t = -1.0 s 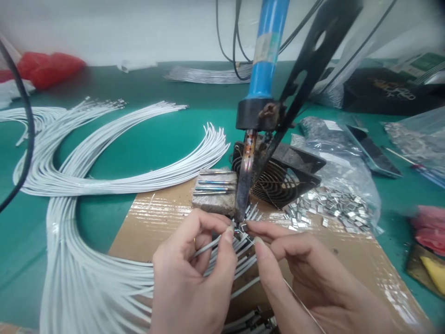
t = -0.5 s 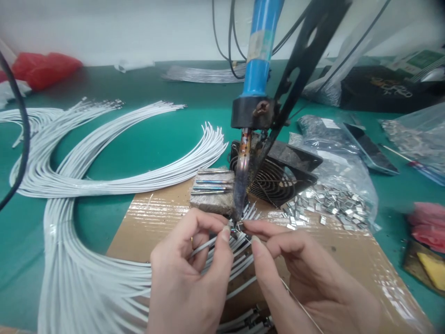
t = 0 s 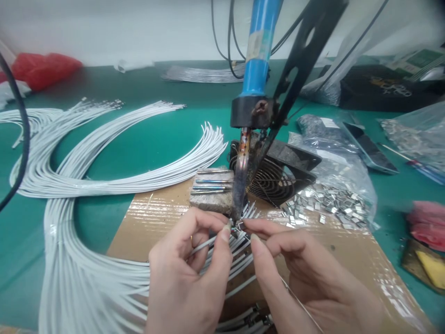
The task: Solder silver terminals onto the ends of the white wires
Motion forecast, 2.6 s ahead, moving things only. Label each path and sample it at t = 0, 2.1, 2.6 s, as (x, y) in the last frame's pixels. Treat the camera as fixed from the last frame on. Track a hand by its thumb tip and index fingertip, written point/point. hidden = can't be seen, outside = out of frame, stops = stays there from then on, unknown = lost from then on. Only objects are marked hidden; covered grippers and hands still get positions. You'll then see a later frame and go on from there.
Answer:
left hand: (232, 225)/(226, 227) (230, 234)/(233, 242) (223, 230)/(230, 241)

